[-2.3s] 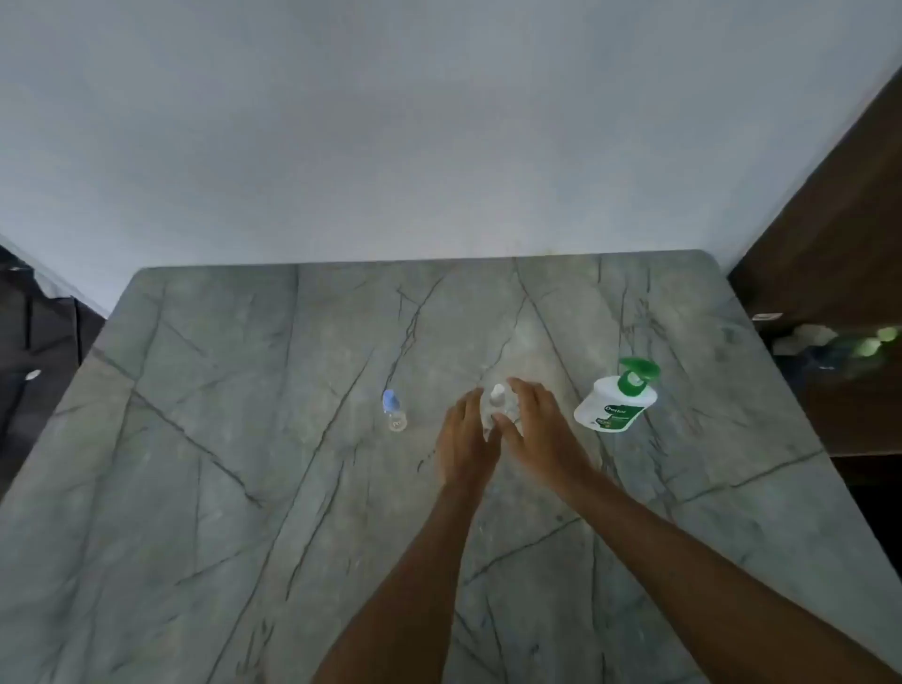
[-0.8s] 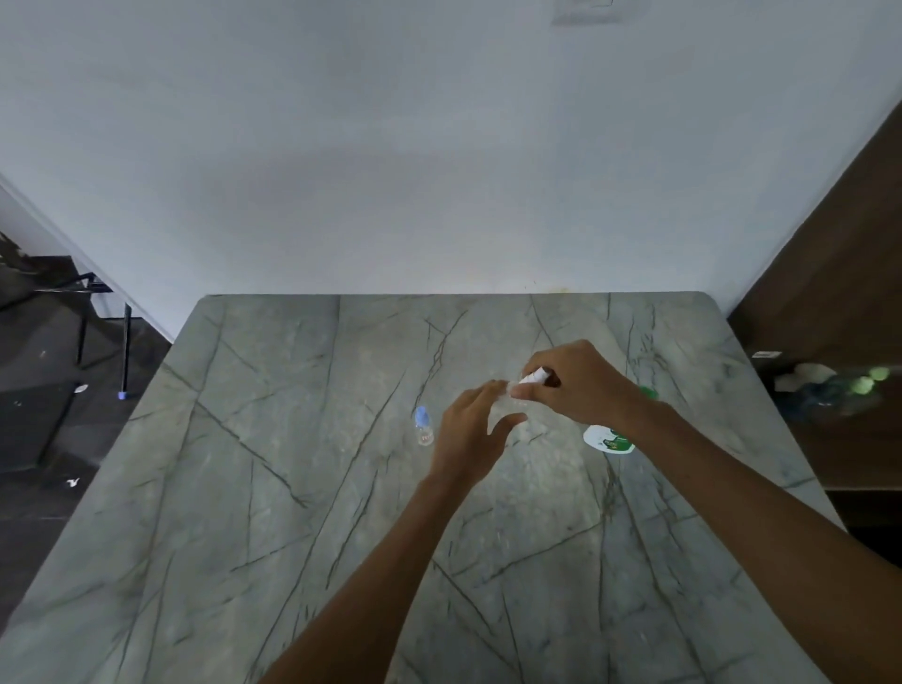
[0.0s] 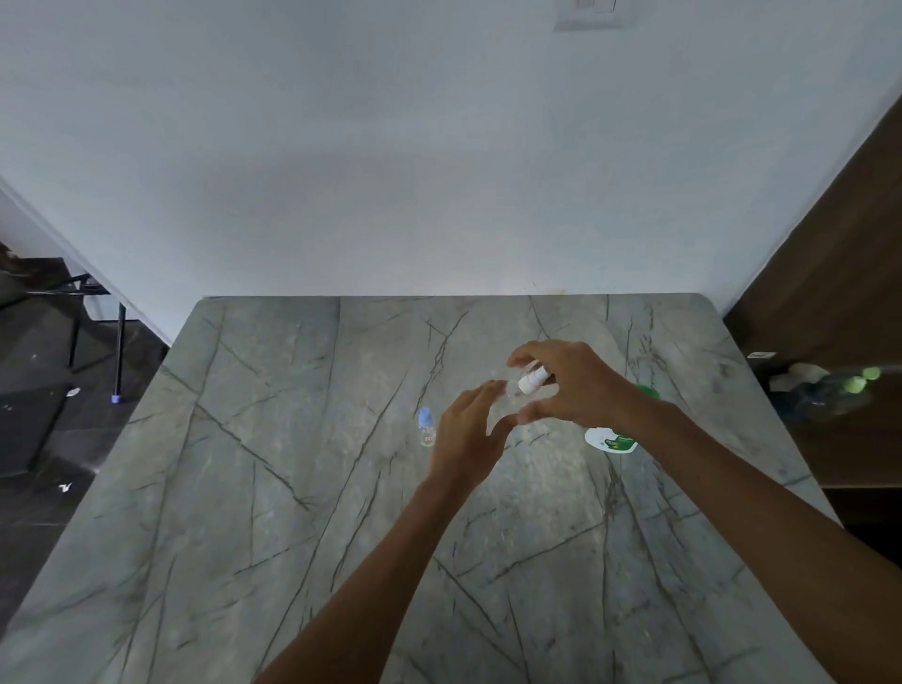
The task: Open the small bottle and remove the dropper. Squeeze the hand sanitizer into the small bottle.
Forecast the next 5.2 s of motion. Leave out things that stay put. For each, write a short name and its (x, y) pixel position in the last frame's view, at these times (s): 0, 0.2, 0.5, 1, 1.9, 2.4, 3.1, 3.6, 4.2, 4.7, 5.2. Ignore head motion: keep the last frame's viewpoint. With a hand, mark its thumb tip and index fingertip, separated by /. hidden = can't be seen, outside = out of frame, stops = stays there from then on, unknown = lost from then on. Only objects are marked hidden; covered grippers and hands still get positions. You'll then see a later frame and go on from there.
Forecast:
small clear plastic bottle: (502, 406) (504, 404) (500, 401) (501, 406) (448, 429) (431, 444) (434, 447) (464, 453) (471, 451) (475, 457) (479, 464)
white dropper cap with thin tube: (531, 381) (537, 373) (526, 372) (528, 372) (538, 358) (477, 381) (467, 384) (509, 369) stops
left hand: (519, 416)/(504, 385) (523, 407)/(511, 381) (518, 410)/(500, 379) (519, 416)/(503, 384) (468, 433)/(450, 414) (451, 450)/(437, 423) (452, 455)/(440, 434) (481, 459)/(467, 437) (490, 456)/(473, 437) (495, 464)/(479, 440) (498, 469)/(484, 442)
right hand: (513, 411)/(510, 368) (511, 377)/(531, 377) (515, 405)/(512, 364) (515, 408)/(517, 356) (546, 395)/(548, 389) (481, 422)/(484, 427) (492, 434)/(501, 432) (609, 463)/(640, 461) (572, 471)/(599, 466) (611, 442)/(662, 407) (550, 443)/(560, 426)

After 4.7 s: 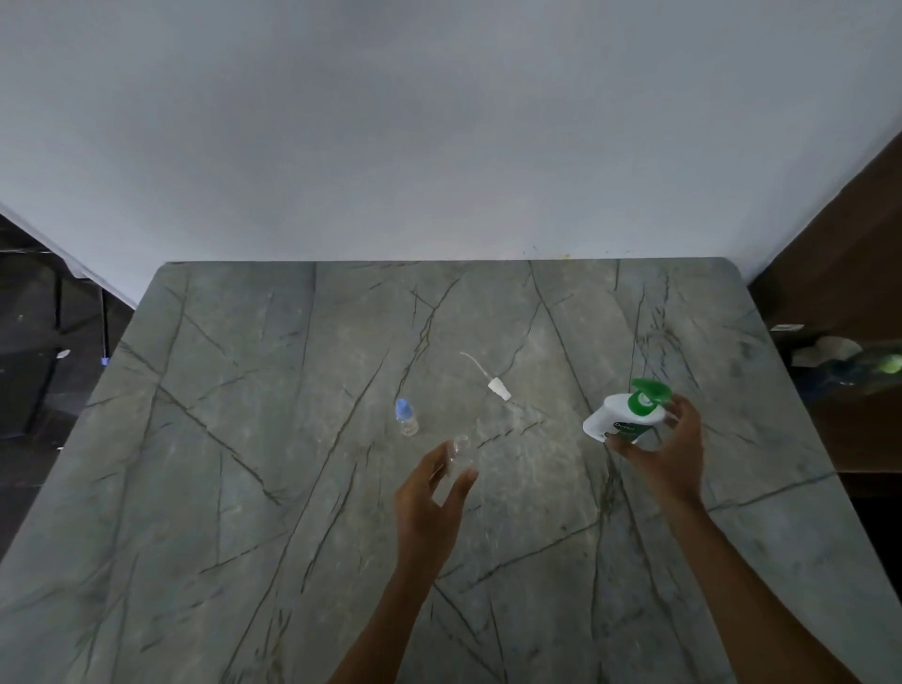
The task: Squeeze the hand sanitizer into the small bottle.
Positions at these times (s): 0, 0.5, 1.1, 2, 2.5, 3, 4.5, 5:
small clear plastic bottle: (452, 464) (456, 474) (428, 483) (416, 501) (416, 502) (415, 500) (478, 472) (489, 462)
white dropper cap with thin tube: (498, 388) (498, 388) (495, 366) (431, 415) (438, 415) (443, 415) (450, 415) (450, 415)
white sanitizer bottle with green pump: (626, 416) (628, 417) (628, 417) (628, 417) (628, 417) (628, 417) (618, 416) (587, 474)
left hand: (475, 473)/(458, 444) (478, 480)/(463, 448) (451, 486)/(434, 462) (434, 507)/(414, 479) (432, 507)/(411, 479) (431, 506)/(409, 478) (505, 477)/(480, 447) (515, 472)/(489, 443)
right hand: (612, 439)/(673, 401) (542, 438)/(555, 418) (514, 382)/(512, 372) (449, 424)/(440, 397) (450, 436)/(441, 395) (436, 432)/(448, 391) (614, 428)/(631, 377) (586, 479)/(615, 406)

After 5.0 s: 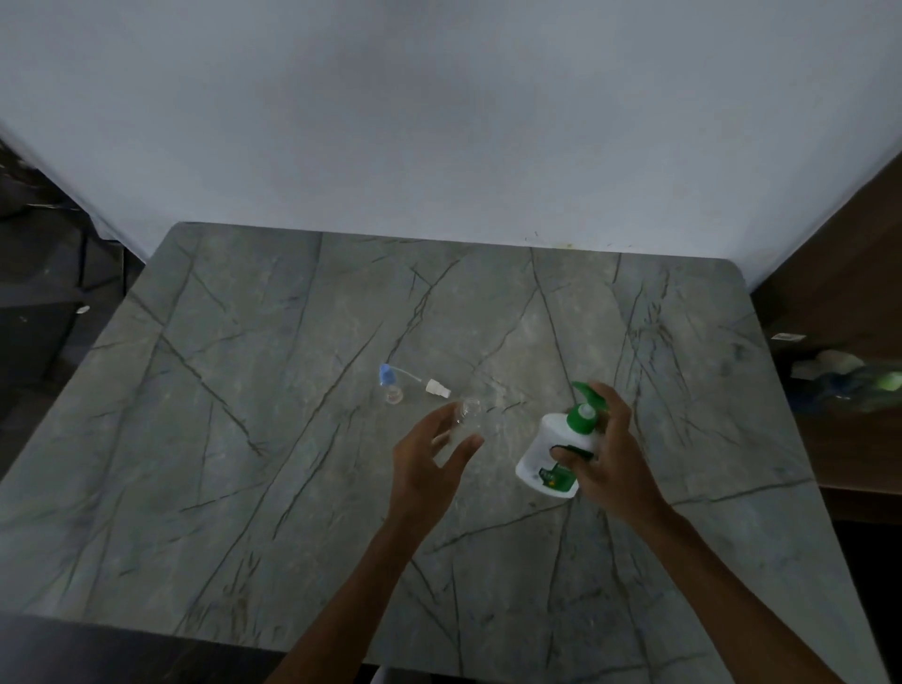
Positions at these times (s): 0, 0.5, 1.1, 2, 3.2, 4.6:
small clear plastic bottle: (458, 424) (478, 424) (432, 423) (443, 425) (452, 415) (441, 430)
white sanitizer bottle with green pump: (558, 451) (552, 492) (520, 493) (495, 484) (561, 472) (543, 498)
left hand: (480, 435)/(461, 408) (501, 439)/(479, 404) (454, 438)/(446, 393) (466, 435)/(456, 390) (474, 430)/(462, 379) (465, 446)/(453, 393)
right hand: (554, 454)/(586, 382) (524, 475)/(577, 399) (468, 484)/(480, 387) (460, 475)/(475, 386) (488, 466)/(498, 382) (465, 484)/(487, 406)

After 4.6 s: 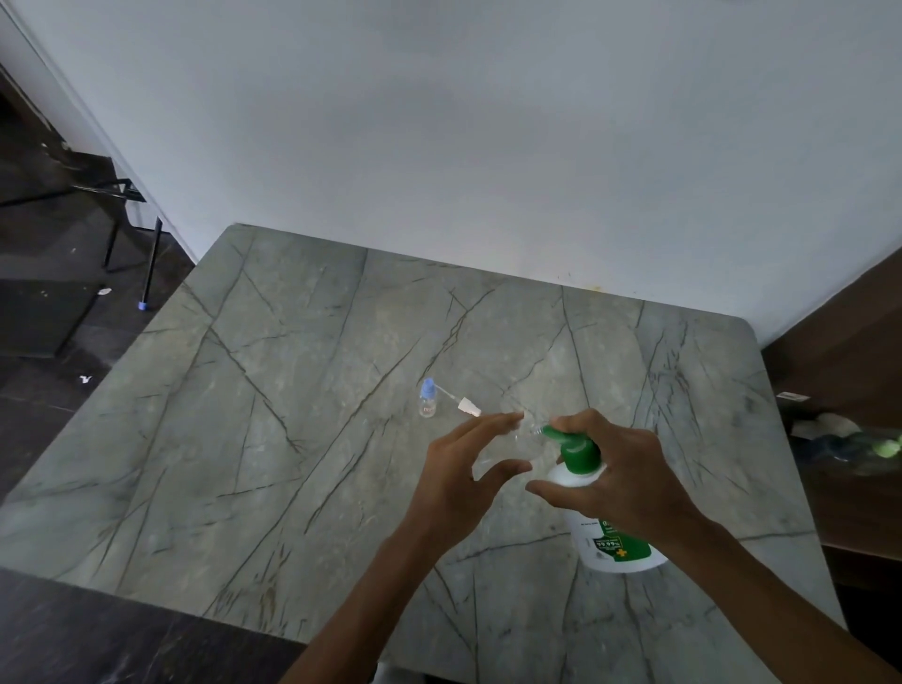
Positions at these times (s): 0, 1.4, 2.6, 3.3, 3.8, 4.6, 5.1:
white sanitizer bottle with green pump: (602, 512) (607, 514) (603, 522) (603, 526) (603, 525) (604, 538) (606, 547)
right hand: (531, 493)/(553, 426) (538, 503)/(550, 416) (538, 504)/(562, 432) (536, 508)/(556, 423) (539, 509)/(555, 420) (534, 516)/(552, 439) (532, 534)/(553, 439)

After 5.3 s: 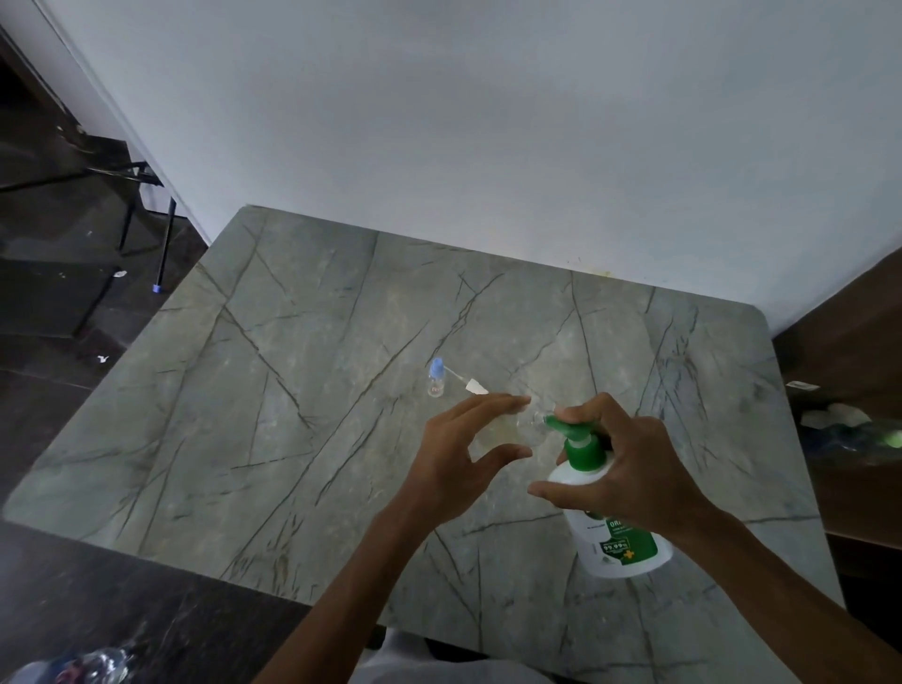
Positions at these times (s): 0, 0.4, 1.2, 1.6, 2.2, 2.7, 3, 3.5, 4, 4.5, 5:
white sanitizer bottle with green pump: (605, 513) (605, 513) (605, 514) (604, 516) (603, 516) (602, 523) (600, 522) (600, 528) (600, 532) (599, 540) (596, 544)
left hand: (528, 446)/(520, 395) (529, 443)/(521, 394) (531, 450)/(521, 399) (532, 449)/(520, 398) (529, 450)/(520, 399) (530, 456)/(520, 403) (529, 454)/(519, 400) (527, 458)/(520, 401) (528, 458)/(519, 406) (527, 464)/(517, 409) (522, 467)/(517, 410)
right hand: (537, 495)/(557, 416) (540, 500)/(557, 409) (537, 496)/(557, 413) (536, 502)/(557, 412) (537, 504)/(556, 411) (533, 500)/(556, 426) (533, 504)/(551, 417) (530, 507)/(554, 421) (531, 511)/(551, 420) (527, 517)/(553, 433) (530, 524)/(550, 428)

